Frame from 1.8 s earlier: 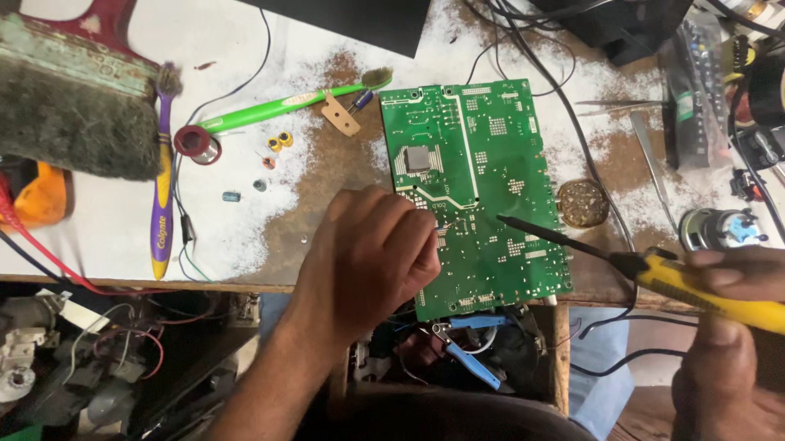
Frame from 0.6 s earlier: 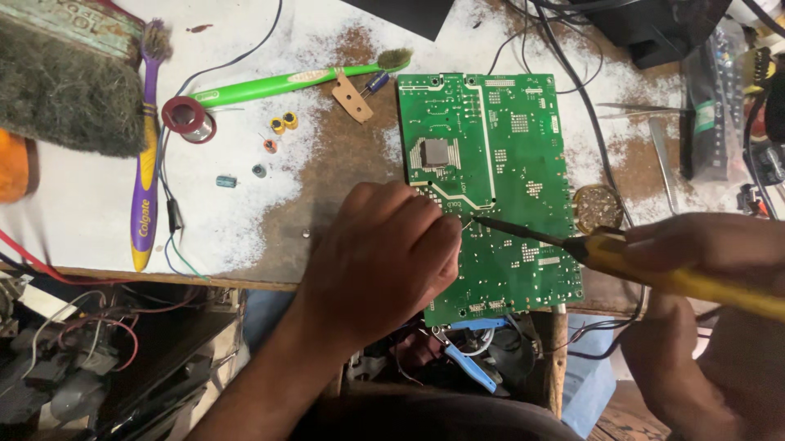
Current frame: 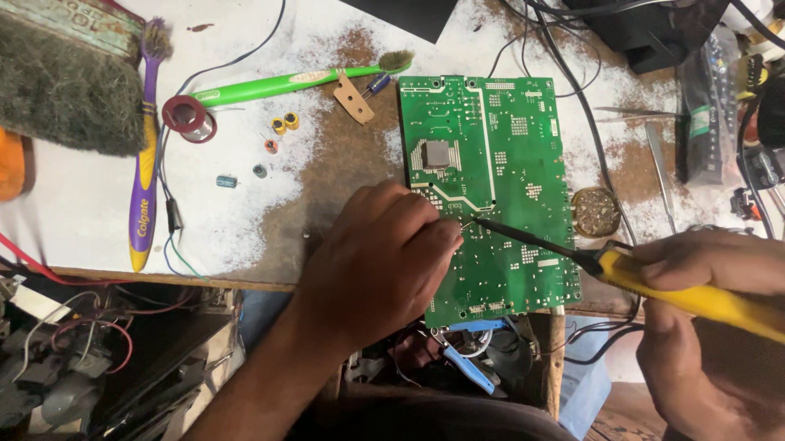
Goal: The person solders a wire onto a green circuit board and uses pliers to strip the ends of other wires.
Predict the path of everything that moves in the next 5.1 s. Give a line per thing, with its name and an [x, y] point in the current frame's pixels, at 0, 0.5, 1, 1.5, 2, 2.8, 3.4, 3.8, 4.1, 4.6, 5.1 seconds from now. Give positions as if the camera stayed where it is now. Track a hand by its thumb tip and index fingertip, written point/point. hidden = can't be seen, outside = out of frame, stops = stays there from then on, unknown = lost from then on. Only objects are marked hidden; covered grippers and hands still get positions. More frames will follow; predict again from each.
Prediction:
yellow-handled soldering iron: [623, 269] [613, 280] [611, 289] [609, 287] [610, 290] [599, 257] [606, 262] [606, 262] [601, 252] [599, 254] [605, 259]
left hand: [457, 250]/[450, 240] [453, 257]/[446, 249] [448, 258]/[442, 250] [450, 253]/[444, 246] [452, 253]/[446, 245] [453, 255]/[441, 250] [451, 257]/[448, 248] [450, 262]/[449, 249] [456, 259]/[438, 256] stops
right hand: [659, 301]/[674, 277] [638, 306]/[661, 287] [632, 317]/[645, 302] [633, 311]/[670, 300] [634, 309]/[637, 306] [612, 297]/[641, 244] [619, 276]/[655, 255] [619, 281]/[665, 249] [623, 279]/[663, 237] [614, 285]/[646, 237] [619, 285]/[651, 247]

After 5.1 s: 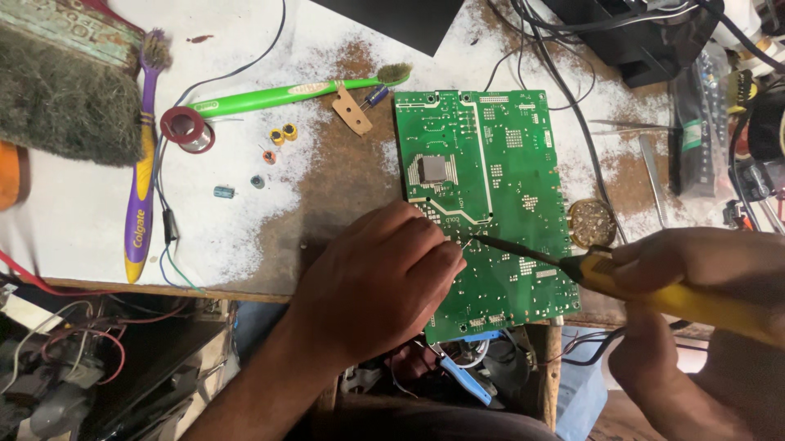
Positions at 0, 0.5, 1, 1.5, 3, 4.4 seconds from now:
yellow-handled soldering iron: [606, 273] [601, 267] [598, 263] [600, 271] [731, 277] [688, 303]
left hand: [459, 272]/[443, 269] [459, 267]/[440, 263] [458, 266]/[442, 262] [457, 267]/[441, 261] [440, 239]/[446, 215] [448, 260]/[443, 254]
right hand: [620, 299]/[653, 263] [626, 302]/[664, 270] [594, 283]/[604, 243] [607, 299]/[613, 274] [737, 292]/[763, 271] [666, 297]/[670, 290]

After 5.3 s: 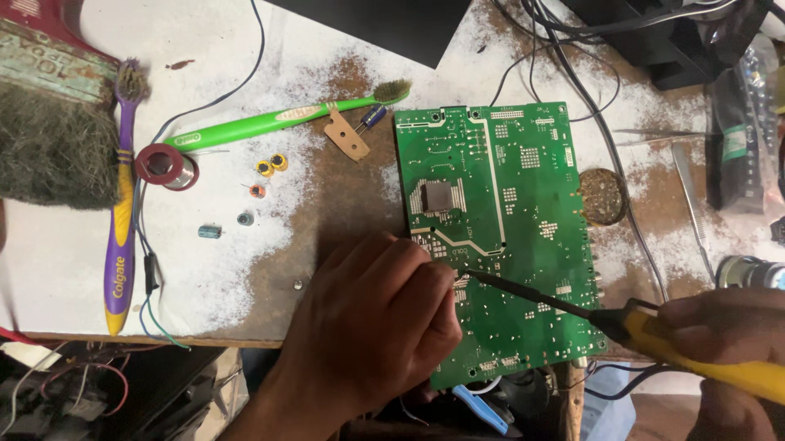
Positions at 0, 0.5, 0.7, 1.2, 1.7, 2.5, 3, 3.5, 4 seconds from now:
yellow-handled soldering iron: [646, 333] [627, 332] [613, 330] [607, 336] [613, 340] [621, 349] [621, 346] outside [764, 246]
left hand: [445, 296]/[442, 286] [447, 296]/[446, 282] [446, 297]/[444, 283] [446, 297]/[446, 285] [447, 296]/[440, 281] [447, 306]/[447, 288] [445, 300]/[443, 285] [426, 259]/[421, 240] [419, 274]/[413, 259]
right hand: [666, 330]/[669, 314] [649, 345]/[651, 323] [651, 350]/[655, 327] [649, 347]/[647, 327] [661, 345]/[658, 326] [677, 348]/[671, 324] [695, 341]/[681, 317] outside outside

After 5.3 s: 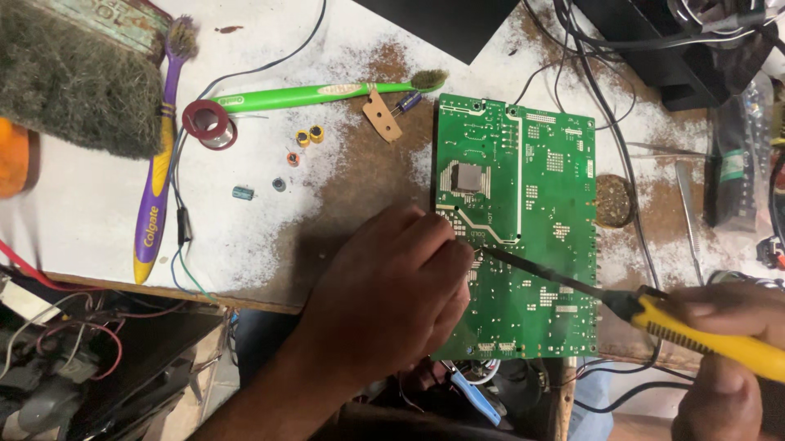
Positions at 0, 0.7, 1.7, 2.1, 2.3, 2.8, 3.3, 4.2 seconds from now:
yellow-handled soldering iron: [656, 316] [640, 299] [633, 315] [635, 321] [630, 323] [637, 331] outside hidden
left hand: [464, 288]/[453, 275] [470, 290]/[459, 276] [466, 292]/[460, 278] [467, 293]/[464, 278] [466, 293]/[463, 278] [464, 290]/[467, 276] [455, 219]/[460, 195] [465, 281]/[457, 276]
right hand: [730, 373]/[701, 338] [700, 302]/[658, 301] [661, 345]/[649, 320] [663, 362]/[658, 331] [659, 355]/[658, 326] [677, 338]/[679, 312] outside [748, 308]/[729, 284]

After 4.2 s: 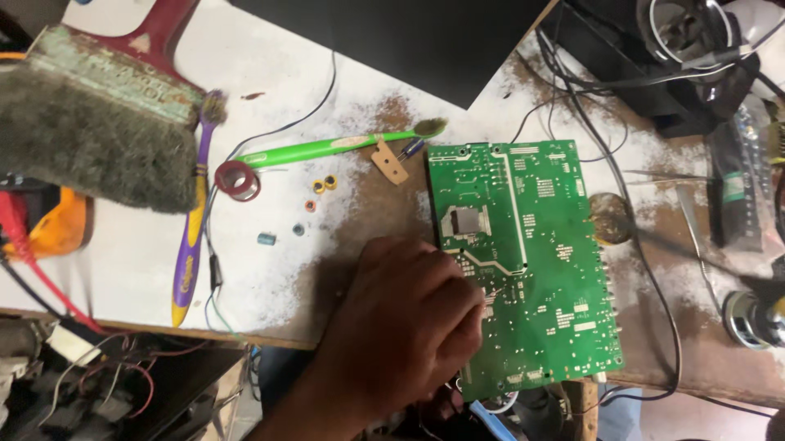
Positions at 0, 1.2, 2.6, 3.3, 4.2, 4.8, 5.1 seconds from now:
yellow-handled soldering iron: hidden [658, 355] [635, 356] [640, 365] [669, 364] [656, 358] [643, 340]
left hand: [479, 315]/[471, 311] [478, 319]/[470, 310] [473, 318]/[473, 305] [472, 322]/[483, 299] [477, 329]/[486, 306] [476, 326]/[486, 305] [478, 322]/[489, 298]
right hand: [755, 332]/[735, 309] [708, 393]/[686, 375] [668, 400]/[661, 379] [661, 407]/[655, 381] [715, 406]/[708, 372] [698, 398]/[678, 362] [689, 389]/[670, 354]

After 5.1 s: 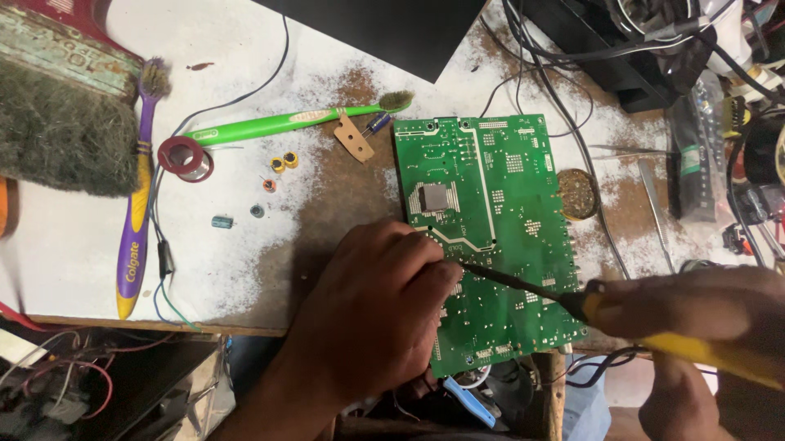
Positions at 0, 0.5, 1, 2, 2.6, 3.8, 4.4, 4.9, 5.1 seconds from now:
yellow-handled soldering iron: [606, 310] [598, 313] [597, 304] [604, 328] [608, 332] [595, 302] [610, 296] [650, 313] outside
left hand: [444, 300]/[454, 276] [434, 296]/[452, 245] [450, 298]/[465, 271] [459, 305]/[475, 274] [461, 308]/[474, 278] [458, 304]/[464, 282] [461, 294]/[462, 269] [459, 280]/[468, 242] [449, 264]/[467, 238]
right hand: [648, 353]/[630, 321] [656, 346]/[624, 324] [600, 292]/[586, 287] [616, 383]/[592, 355] [621, 376]/[606, 360] [642, 340]/[693, 293] [636, 334]/[707, 277] [698, 341]/[696, 309] [721, 332]/[711, 302]

